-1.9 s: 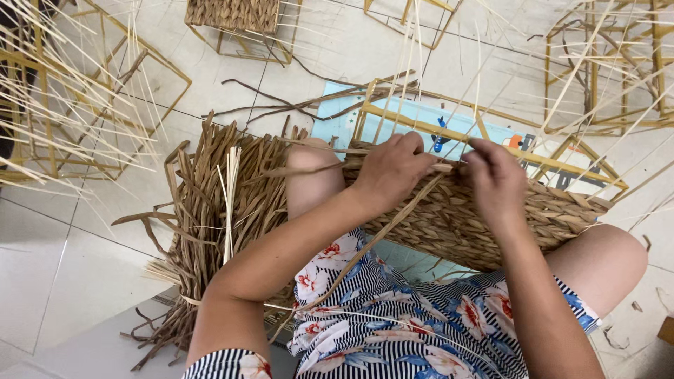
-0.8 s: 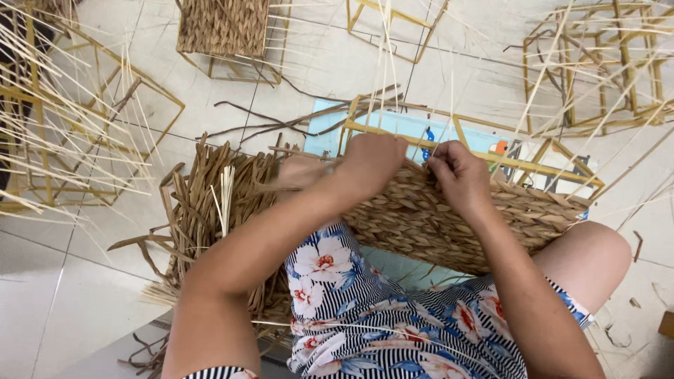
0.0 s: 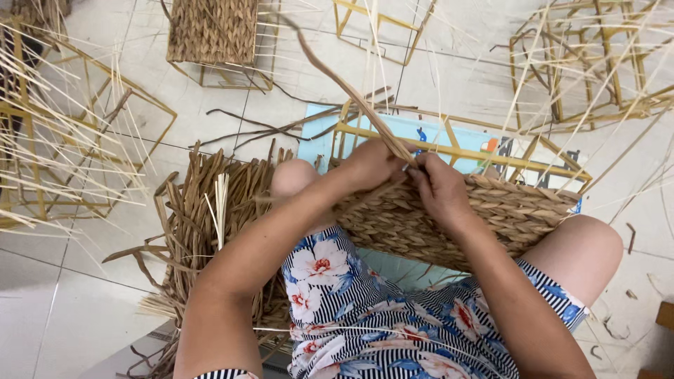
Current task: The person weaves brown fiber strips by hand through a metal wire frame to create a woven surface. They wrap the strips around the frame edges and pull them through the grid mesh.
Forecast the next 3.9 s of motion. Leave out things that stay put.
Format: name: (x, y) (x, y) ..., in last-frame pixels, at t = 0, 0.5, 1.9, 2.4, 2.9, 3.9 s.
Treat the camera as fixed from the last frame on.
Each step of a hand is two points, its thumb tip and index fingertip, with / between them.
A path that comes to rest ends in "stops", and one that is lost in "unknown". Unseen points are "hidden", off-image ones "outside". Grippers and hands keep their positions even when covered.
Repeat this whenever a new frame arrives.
brown fiber weaving strips: (363, 105) (310, 157) (316, 173) (358, 183) (316, 167) (339, 135)
left hand: (400, 155)/(399, 158) (389, 173)/(390, 159) (390, 156)/(385, 159) (362, 163)/(359, 156) (368, 184)/(368, 176) (364, 160)/(365, 159)
right hand: (413, 171)/(417, 164) (405, 172)/(398, 163) (401, 170)/(404, 161) (388, 161)/(386, 156) (388, 156)/(385, 152) (382, 165)/(383, 160)

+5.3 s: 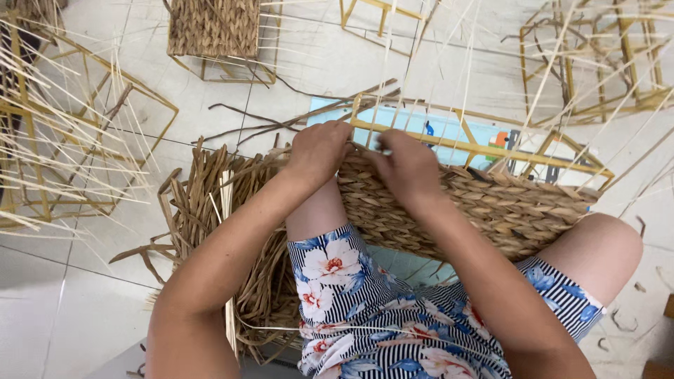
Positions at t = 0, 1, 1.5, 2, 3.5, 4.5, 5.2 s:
brown fiber weaving strips: (353, 147) (322, 138) (334, 155) (337, 152) (361, 178) (344, 150) (327, 128)
left hand: (347, 150)/(343, 142) (358, 158)/(365, 166) (326, 141)/(323, 144) (332, 146)/(328, 148) (351, 135)/(350, 131) (342, 131)/(346, 135) (292, 113)/(298, 110)
right hand: (371, 152)/(384, 143) (365, 150)/(366, 143) (368, 143)/(367, 138) (367, 143)/(374, 138) (359, 151)/(363, 139) (371, 152)/(372, 141) (456, 164)/(451, 159)

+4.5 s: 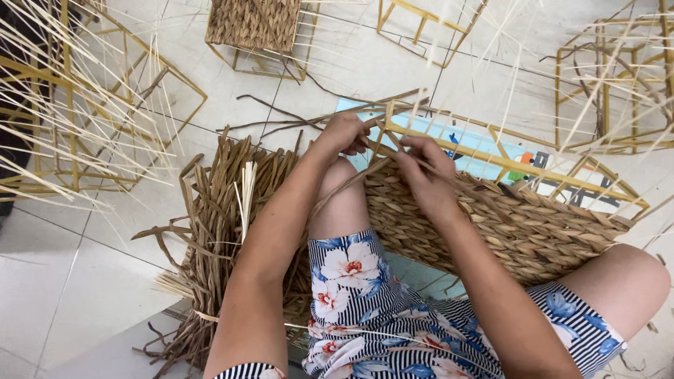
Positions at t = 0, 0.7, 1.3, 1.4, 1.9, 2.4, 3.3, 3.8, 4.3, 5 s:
yellow wire frame with woven fiber panel: (493, 211) (490, 210) (456, 195) (454, 195) (462, 197) (460, 188) (419, 205) stops
tied bundle of pale sticks: (245, 216) (245, 216) (245, 216) (245, 216) (245, 216) (223, 221) (235, 230) stops
long thin pale strip: (374, 334) (374, 334) (374, 334) (374, 334) (374, 334) (374, 334) (342, 279) (335, 246) (54, 235) hidden
brown fiber weaving strips: (379, 151) (361, 127) (331, 132) (332, 129) (325, 139) (313, 127) stops
left hand: (371, 132)/(375, 135) (323, 108)/(329, 105) (310, 103)/(316, 104) (312, 102)/(318, 102) (318, 112)/(315, 111) (245, 162)/(230, 166) (264, 221)/(269, 221) (285, 172)/(265, 151) (19, 300)/(14, 294) (225, 202)/(221, 207)
right hand: (401, 156)/(403, 145) (486, 178)/(481, 173) (501, 183)/(497, 183) (501, 186)/(497, 189) (513, 188)/(510, 193) (521, 179)/(519, 184) (394, 112)/(388, 122) (539, 45)/(521, 47) (503, 61)/(488, 66) (446, 75)/(442, 85)

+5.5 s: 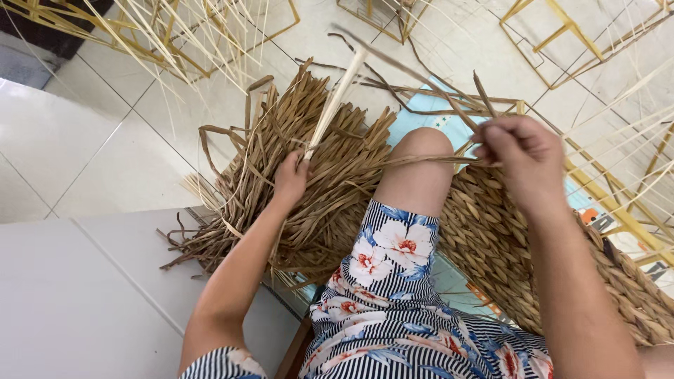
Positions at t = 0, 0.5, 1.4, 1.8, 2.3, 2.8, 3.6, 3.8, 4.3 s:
yellow wire frame with woven fiber panel: (532, 232) (532, 232) (532, 232) (532, 232) (532, 232) (532, 232) (542, 242) (533, 239) (537, 246)
tied bundle of pale sticks: (314, 145) (297, 169) (333, 190) (334, 178) (265, 173) (273, 162) stops
single pale stick: hidden hidden hidden (415, 102) (649, 91) (614, 109) (484, 140) hidden hidden
brown fiber weaving strips: (455, 108) (455, 108) (455, 108) (455, 108) (455, 108) (455, 108) (455, 108) (467, 123) (437, 105)
left hand: (307, 163)/(303, 156) (297, 195)/(303, 196) (314, 210)/(312, 198) (309, 206)/(307, 194) (262, 180)/(254, 172) (480, 129)/(493, 103) (455, 165)/(469, 162) (453, 168)/(468, 165) (456, 170)/(467, 169)
right hand: (492, 130)/(484, 128) (403, 127)/(393, 117) (399, 111)/(404, 79) (429, 110)/(437, 108) (673, 91)/outside outside (484, 132)/(498, 124) (468, 149)/(475, 145) (453, 130)/(462, 131)

